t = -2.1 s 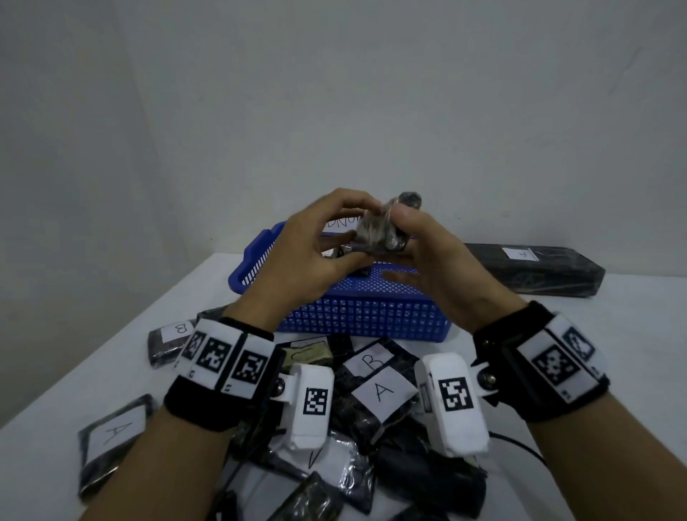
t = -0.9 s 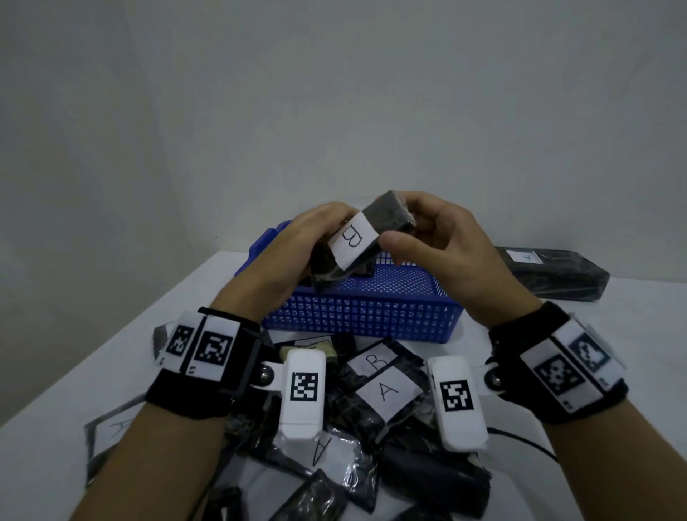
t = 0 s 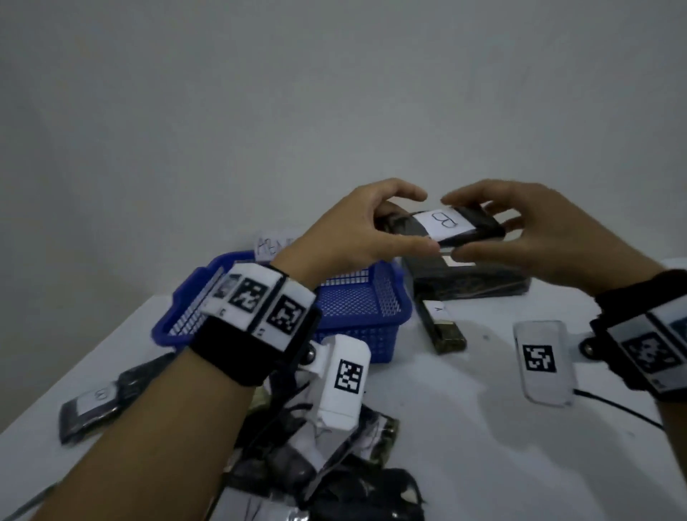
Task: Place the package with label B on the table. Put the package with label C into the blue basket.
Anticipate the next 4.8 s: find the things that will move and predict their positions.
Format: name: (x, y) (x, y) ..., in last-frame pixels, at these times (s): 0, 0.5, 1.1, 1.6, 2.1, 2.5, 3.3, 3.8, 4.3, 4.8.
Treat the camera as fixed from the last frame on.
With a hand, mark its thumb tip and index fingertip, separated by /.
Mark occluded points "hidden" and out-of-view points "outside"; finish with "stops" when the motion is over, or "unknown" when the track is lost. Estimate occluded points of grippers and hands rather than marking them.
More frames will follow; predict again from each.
flat black package with white label B: (444, 224) (503, 284) (474, 301) stops
small dark package with yellowish label C: hidden hidden hidden hidden (220, 418) (221, 353) (284, 280) (303, 270) (288, 268) (289, 264)
left hand: (439, 244)/(427, 196) (495, 298)/(471, 301) (450, 325)/(455, 312) (422, 246)/(429, 247) (181, 313)/(189, 309) (195, 329)/(199, 341) (281, 277)/(271, 258) (288, 273)/(288, 252) (290, 290)/(283, 252) (284, 262)/(280, 241)
right hand: (453, 257)/(442, 202) (506, 302)/(500, 276) (480, 308)/(467, 289) (446, 237)/(458, 247) (217, 412)/(231, 379) (223, 386)/(227, 341) (286, 278)/(289, 259) (313, 265)/(304, 261) (295, 257)/(293, 249) (301, 245)/(295, 237)

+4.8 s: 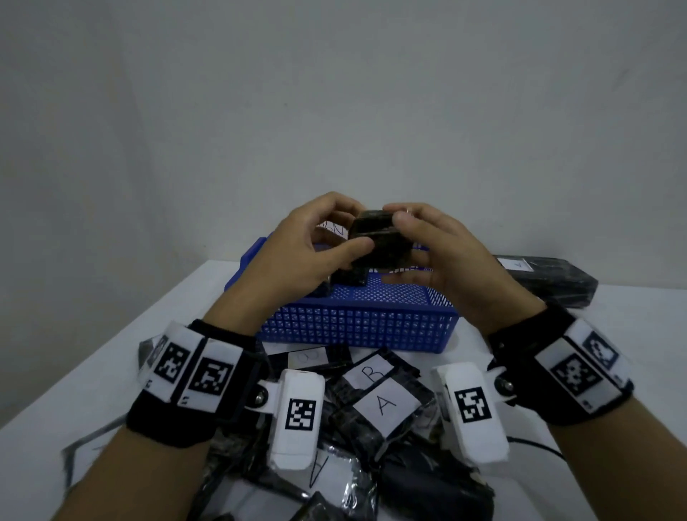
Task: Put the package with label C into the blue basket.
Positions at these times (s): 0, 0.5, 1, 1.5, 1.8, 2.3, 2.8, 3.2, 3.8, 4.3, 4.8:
small dark package with yellowish label C: (380, 238) (389, 229) (386, 241) (381, 238) (381, 234) (379, 238) (390, 243) (399, 251) (393, 244) (385, 235) (385, 230)
left hand: (370, 237)/(368, 216) (371, 244)/(369, 217) (369, 245)/(365, 219) (364, 213)/(371, 235) (372, 252)/(371, 220) (373, 257)/(369, 215) (376, 219)/(379, 228) (392, 259)/(385, 221) (372, 254)/(381, 231) (349, 218)/(366, 210) (356, 224)/(365, 204)
right hand: (393, 221)/(380, 215) (396, 238)/(394, 207) (386, 237)/(389, 219) (372, 253)/(383, 220) (386, 224)/(389, 190) (393, 218)/(388, 209) (385, 251)/(394, 209) (396, 241)/(389, 227) (397, 227)/(401, 234) (386, 237)/(392, 226) (402, 220)/(396, 222)

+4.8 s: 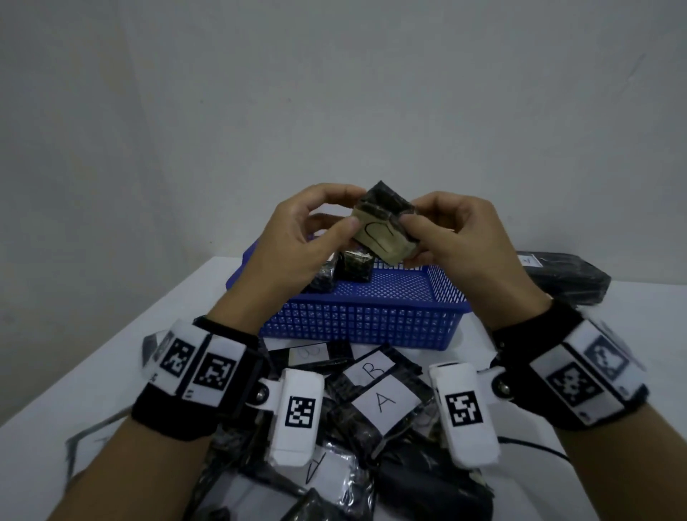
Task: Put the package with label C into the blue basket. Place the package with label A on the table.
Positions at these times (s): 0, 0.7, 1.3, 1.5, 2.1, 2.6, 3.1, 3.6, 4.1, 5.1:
small dark package with yellowish label C: (384, 223) (365, 231) (347, 215) (365, 214) (374, 261) (381, 260) hidden hidden hidden (386, 264)
flat black package with white label A: (384, 404) (384, 404) (384, 404) (384, 404) (384, 404) (384, 404) (384, 404) (372, 289) (372, 230) (378, 217)
left hand: (354, 218)/(363, 197) (346, 224)/(342, 225) (337, 193)/(340, 202) (330, 225)/(331, 236) (322, 233)/(325, 249) (313, 212)/(319, 225) (310, 246)/(322, 263) (351, 249)/(348, 265) (352, 226)/(343, 210) (359, 229)/(347, 189)
right hand: (402, 214)/(395, 216) (379, 249)/(377, 198) (362, 236)/(359, 212) (384, 221)/(373, 210) (384, 263)/(384, 266) (394, 259)/(380, 254) (367, 355)/(342, 326) (384, 320)/(375, 270) (378, 227)/(384, 216) (393, 218)/(387, 208)

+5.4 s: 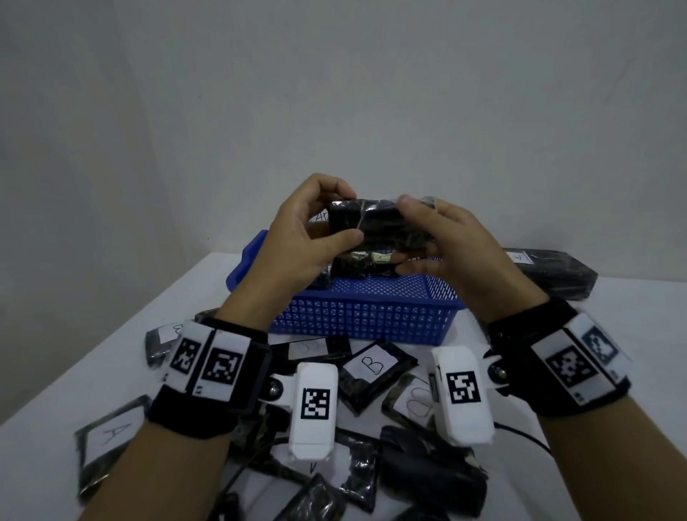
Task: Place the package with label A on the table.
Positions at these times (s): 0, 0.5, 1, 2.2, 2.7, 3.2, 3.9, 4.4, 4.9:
flat black package with white label A: (381, 222) (380, 209) (386, 215) (394, 209) (378, 226) (382, 215) (353, 191) (446, 215) (644, 288)
left hand: (361, 231)/(353, 202) (353, 209)/(351, 192) (352, 216)/(361, 195) (381, 267)/(376, 206) (372, 219)/(375, 221) (376, 256)/(377, 193) (338, 196)/(324, 162) (420, 201)/(413, 193) (592, 289)/(569, 289)
right hand: (398, 206)/(387, 218) (393, 230)/(409, 199) (394, 217)/(412, 202) (408, 183)/(375, 197) (355, 292)/(387, 167) (392, 215)/(371, 202) (383, 225)/(382, 214) (419, 267)/(430, 180) (618, 326)/(605, 275)

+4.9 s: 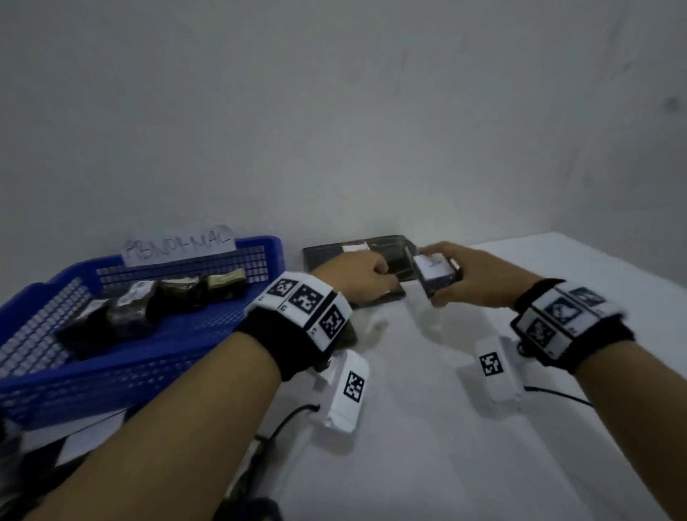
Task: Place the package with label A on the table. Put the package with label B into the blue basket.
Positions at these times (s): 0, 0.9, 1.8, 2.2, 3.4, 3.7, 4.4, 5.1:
flat black package with white label A: (435, 270) (428, 290) hidden hidden (404, 303) stops
chunky dark plastic-wrapped package: hidden hidden outside outside (125, 265) (145, 266) (158, 286) (149, 281)
left hand: (400, 279)/(389, 279) (382, 264)/(380, 259) outside outside (106, 287)/(110, 258) (132, 286)/(129, 250) (135, 284)/(140, 263) (131, 307)/(115, 255)
right hand: (428, 307)/(417, 259) (410, 304)/(408, 258) outside outside (118, 282)/(142, 268) (143, 281)/(162, 260) (146, 255)/(161, 262) (154, 252)/(160, 263)

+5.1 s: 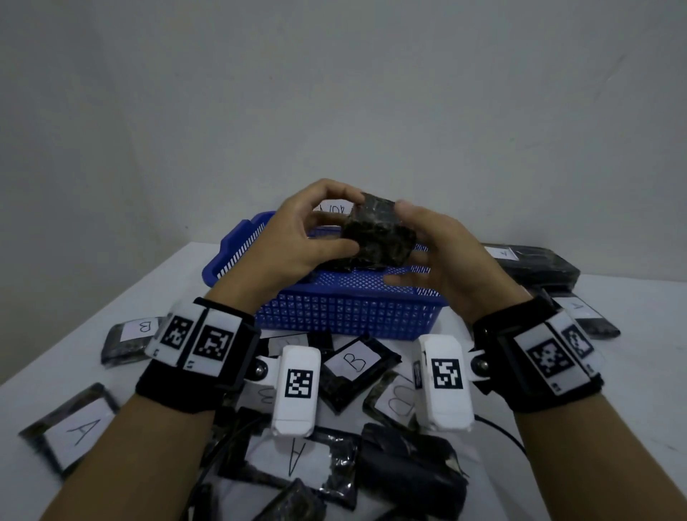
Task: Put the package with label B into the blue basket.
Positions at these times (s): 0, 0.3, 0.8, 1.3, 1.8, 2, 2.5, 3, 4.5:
chunky dark plastic-wrapped package: (379, 231) (382, 223) (378, 228) (367, 216) (368, 217) (379, 219) (381, 224) (381, 233) (377, 215)
left hand: (359, 248)/(363, 204) (359, 217)/(364, 201) (349, 213)/(358, 190) (344, 193)/(341, 203) (359, 213)/(359, 205) (365, 235)/(364, 192) (354, 243)/(359, 192) (351, 227)/(356, 213) (350, 220)/(357, 192)
right hand: (391, 207)/(380, 220) (380, 229)/(393, 216) (378, 233)/(390, 214) (364, 226)/(382, 196) (368, 221)/(376, 194) (385, 213)/(385, 204) (392, 211)/(382, 216) (393, 216)/(393, 198) (393, 203)/(383, 203)

